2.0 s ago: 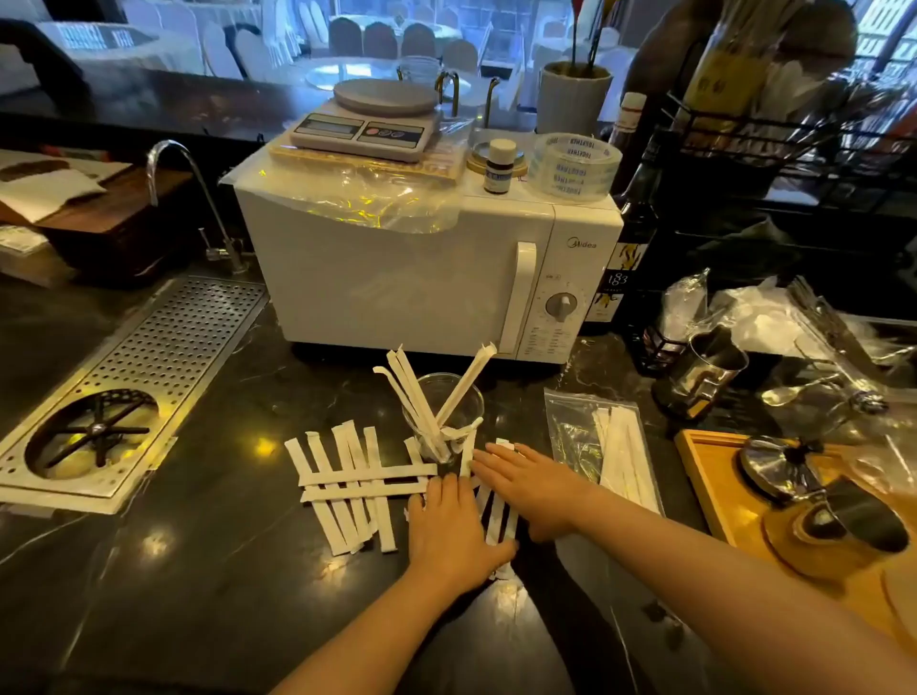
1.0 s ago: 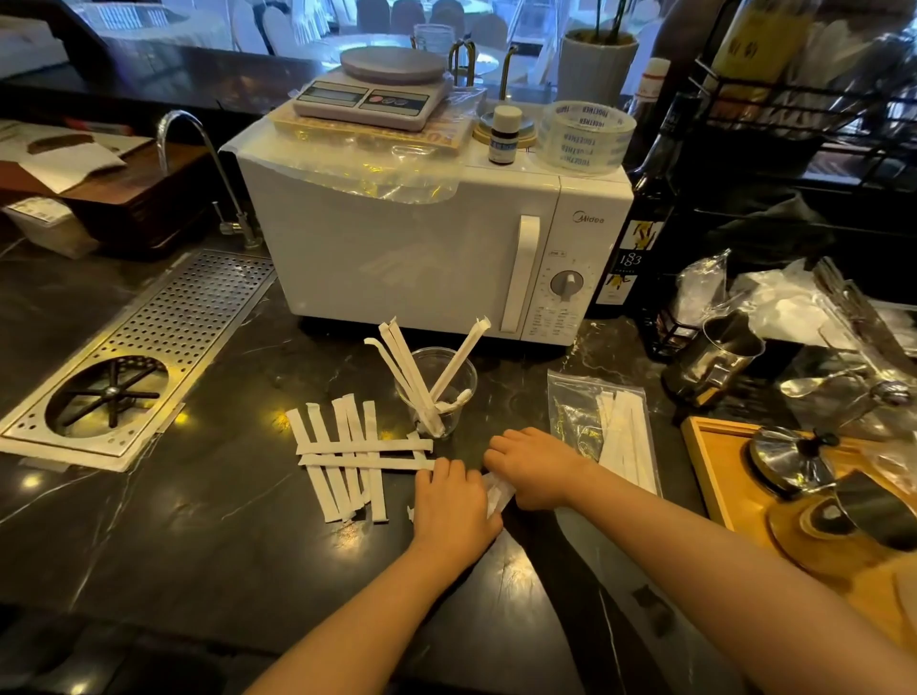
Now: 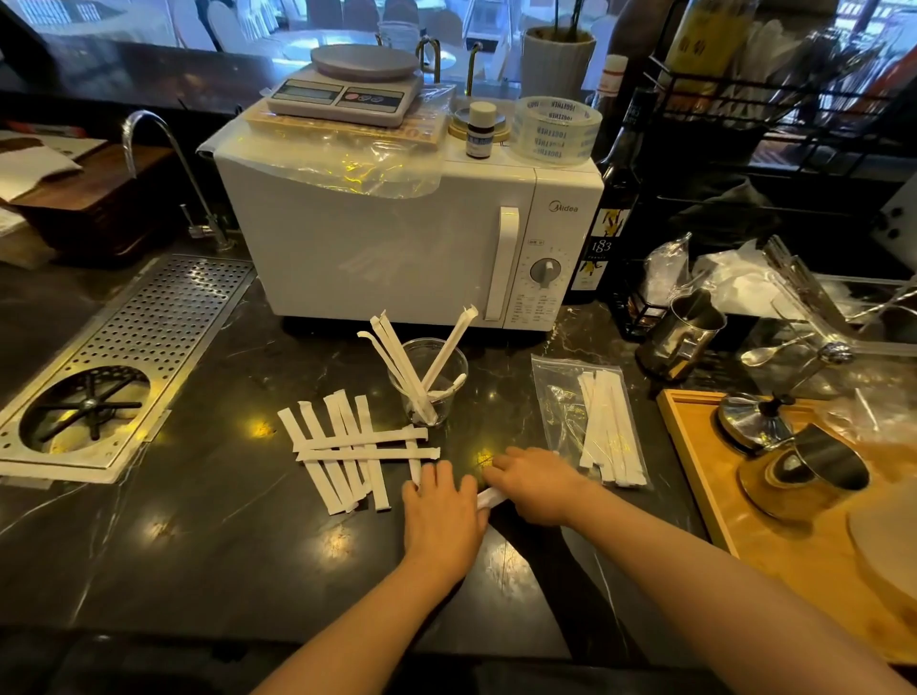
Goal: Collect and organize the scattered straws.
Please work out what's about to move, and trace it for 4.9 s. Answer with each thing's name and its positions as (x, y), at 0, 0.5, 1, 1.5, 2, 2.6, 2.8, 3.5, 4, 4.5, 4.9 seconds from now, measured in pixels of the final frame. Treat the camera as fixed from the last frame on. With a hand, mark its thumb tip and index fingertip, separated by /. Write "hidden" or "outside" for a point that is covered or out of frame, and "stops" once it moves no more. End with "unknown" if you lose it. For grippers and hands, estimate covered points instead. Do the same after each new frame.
bunch of paper-wrapped straws: (490, 497) (472, 504) (469, 509) (465, 507) (416, 542) (376, 526) (362, 511) (318, 494) (227, 487) (165, 451) (157, 430)
single paper-wrapped straw: (361, 438) (361, 438) (361, 438) (361, 438) (361, 438) (361, 438) (361, 438) hidden hidden (261, 407) (132, 451)
left hand: (486, 499)/(464, 479) (473, 510)/(440, 475) (453, 508)/(456, 489) (446, 520)/(455, 499) (443, 509)/(445, 533) (404, 524)/(415, 519) (385, 508)/(399, 497) (338, 500)/(356, 479) (249, 491)/(273, 478) (191, 452)/(201, 462) (189, 415)/(214, 430)
right hand: (507, 488)/(489, 470) (495, 494)/(479, 477) (477, 501)/(456, 481) (472, 495)/(463, 475) (437, 496)/(428, 478) (427, 450)/(420, 421) (431, 445)/(448, 414) (357, 417)/(340, 420) (309, 396)/(302, 387) (296, 392)/(289, 382) (184, 417)/(204, 398)

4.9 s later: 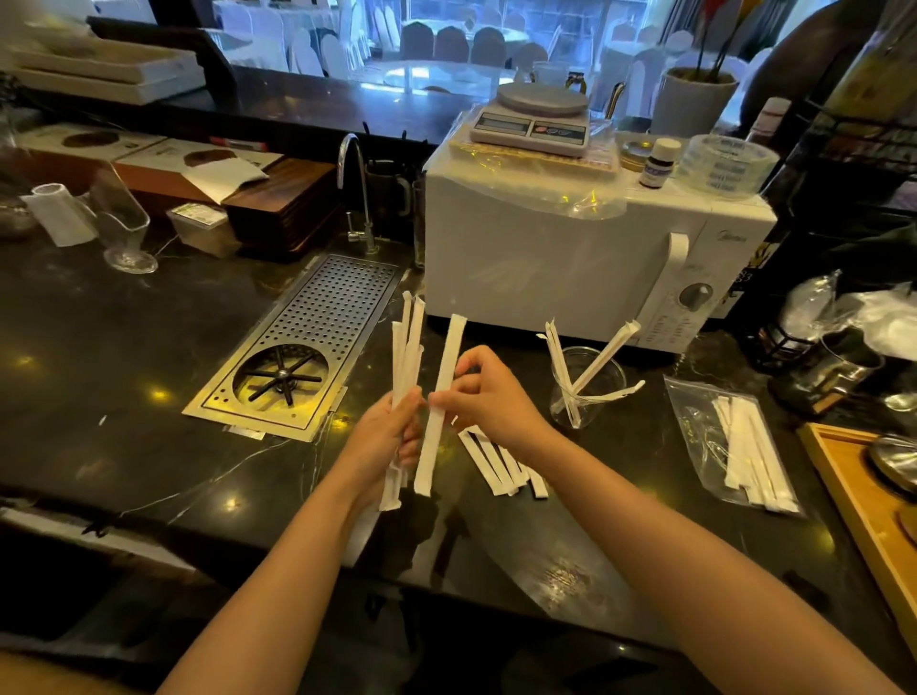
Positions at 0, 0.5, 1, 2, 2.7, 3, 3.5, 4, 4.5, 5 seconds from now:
bunch of paper-wrapped straws: (401, 397) (428, 387) (418, 396) (419, 399) (422, 398) (432, 385) (462, 376) (479, 388) (483, 382) (519, 380)
bunch of paper-wrapped straws: (497, 461) (497, 461) (497, 461) (497, 439) (507, 427) (504, 387) (486, 379) (486, 377) (489, 376) (522, 375)
single paper-wrapped straw: (440, 406) (435, 420) (428, 422) (430, 424) (432, 421) (441, 411) hidden hidden hidden hidden
left hand: (422, 387)/(437, 404) (446, 381)/(461, 373) (431, 381)/(440, 395) (436, 388)/(438, 409) (439, 390)/(437, 407) (459, 381)/(457, 385) (492, 373)/(497, 367) (502, 383)/(507, 374) (502, 395)/(509, 382) (526, 396)/(533, 368)
right hand: (428, 388)/(450, 374) (428, 408)/(436, 402) (469, 422)/(514, 383) (482, 458)/(516, 435) (518, 447)/(521, 440) (496, 399)/(503, 404) (468, 390)/(460, 395) (467, 403)/(465, 386) (472, 416)/(491, 352) (488, 363)/(496, 356)

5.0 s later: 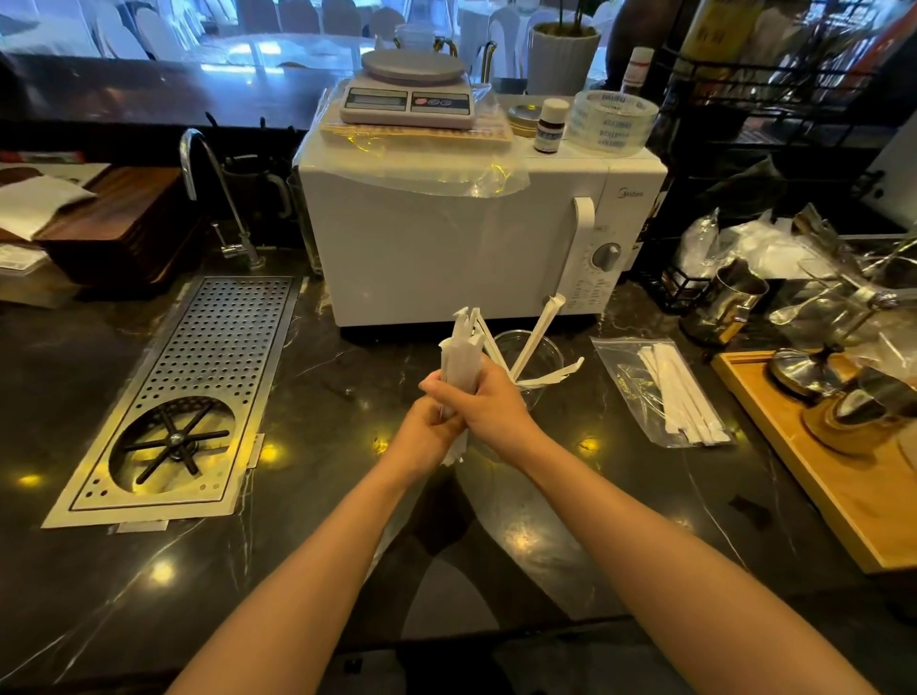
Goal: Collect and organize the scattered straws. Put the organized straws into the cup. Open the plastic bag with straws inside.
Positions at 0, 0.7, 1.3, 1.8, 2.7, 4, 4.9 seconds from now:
bunch of paper-wrapped straws: (458, 387) (462, 421) (537, 275) (553, 290) (540, 338) (547, 353) (547, 353)
bunch of paper-wrapped straws: (461, 384) (466, 420) (539, 275) (556, 290) (543, 338) (547, 353) (547, 353)
left hand: (470, 402)/(470, 368) (483, 433)/(497, 414) (549, 280)/(556, 259) (567, 294)/(557, 265) (531, 296)/(531, 283) (606, 277)/(586, 225) (654, 381)/(613, 353)
right hand: (422, 379)/(428, 368) (436, 413)/(430, 395) (504, 245)/(488, 239) (522, 275)/(508, 270) (531, 297)/(515, 294) (606, 287)/(622, 237) (693, 378)/(716, 355)

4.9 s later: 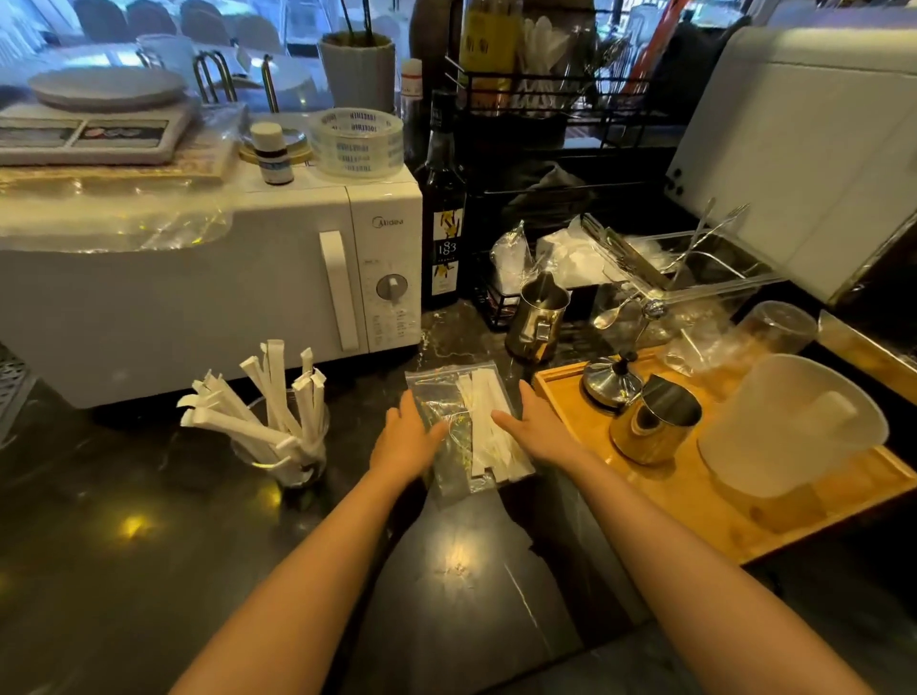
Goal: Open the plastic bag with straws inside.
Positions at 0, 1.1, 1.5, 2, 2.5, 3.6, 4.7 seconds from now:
clear plastic zip bag: (467, 427) (452, 443) (452, 428) (322, 491) (142, 568) outside outside
small bundle of white wrapped straws: (489, 423) (470, 443) (470, 438) (348, 496) (175, 564) (19, 681) (18, 690)
left hand: (450, 421)/(414, 393) (436, 465)/(442, 458) (428, 471)/(432, 447) (302, 463)/(316, 422) (81, 524)/(103, 510) (86, 483)/(84, 521) (102, 489)/(121, 517)
right hand: (489, 412)/(521, 380) (479, 470)/(480, 455) (468, 477)/(467, 436) (381, 518)/(360, 488) (246, 562)/(248, 546) (34, 524)/(60, 524) (65, 538)/(50, 548)

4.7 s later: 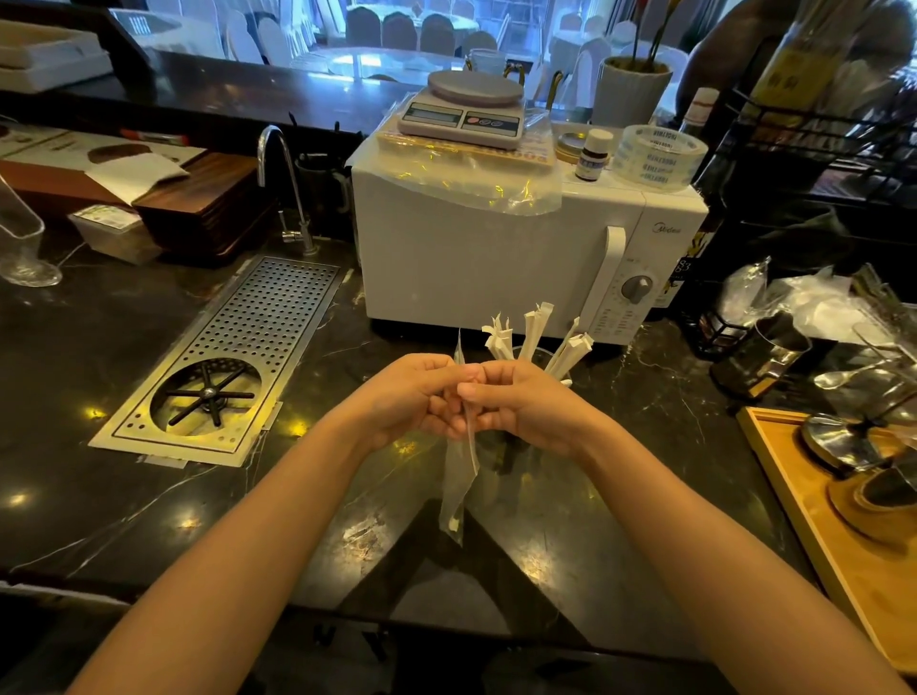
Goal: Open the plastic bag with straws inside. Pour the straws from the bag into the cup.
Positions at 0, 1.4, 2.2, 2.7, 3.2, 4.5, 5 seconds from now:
clear plastic zip bag: (458, 447) (451, 392) (409, 375) (392, 344) (436, 382) (565, 281) (559, 296)
small bundle of white wrapped straws: (458, 466) (450, 417) (410, 395) (396, 363) (428, 389) (559, 302) (552, 334)
left hand: (480, 366)/(483, 390) (444, 333)/(441, 358) (361, 316)/(352, 316) (395, 285)/(387, 285) (475, 318)/(471, 307) (553, 270)/(583, 235) (548, 285)/(581, 249)
right hand: (454, 390)/(438, 394) (455, 345)/(457, 372) (474, 362)/(490, 371) (449, 295)/(384, 341) (413, 322)/(416, 313) (564, 225)/(561, 209) (554, 252)/(563, 217)

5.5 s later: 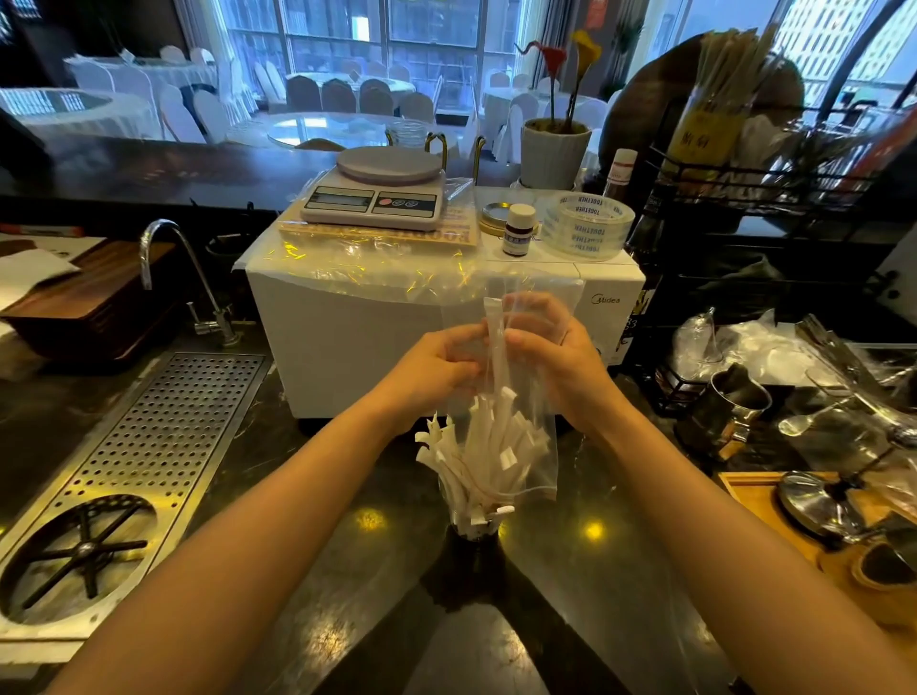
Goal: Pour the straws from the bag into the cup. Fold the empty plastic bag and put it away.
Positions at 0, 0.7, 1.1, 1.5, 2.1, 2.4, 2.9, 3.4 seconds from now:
clear plastic zip bag: (502, 387) (502, 338) (503, 286) (521, 274) (682, 352) (684, 419) (643, 523) (637, 524)
left hand: (483, 365)/(509, 323) (471, 309)/(498, 297) (460, 255)/(495, 248) (472, 221)/(512, 219) (610, 372)/(625, 400) (635, 446)/(630, 450) (601, 562)/(611, 512) (601, 567)/(596, 517)
right hand: (500, 338)/(497, 302) (528, 301)/(537, 262) (549, 297)/(551, 282) (585, 307)/(576, 318) (751, 366)/(740, 385) (744, 431)/(728, 447) (692, 533)/(682, 526) (695, 552)/(677, 515)

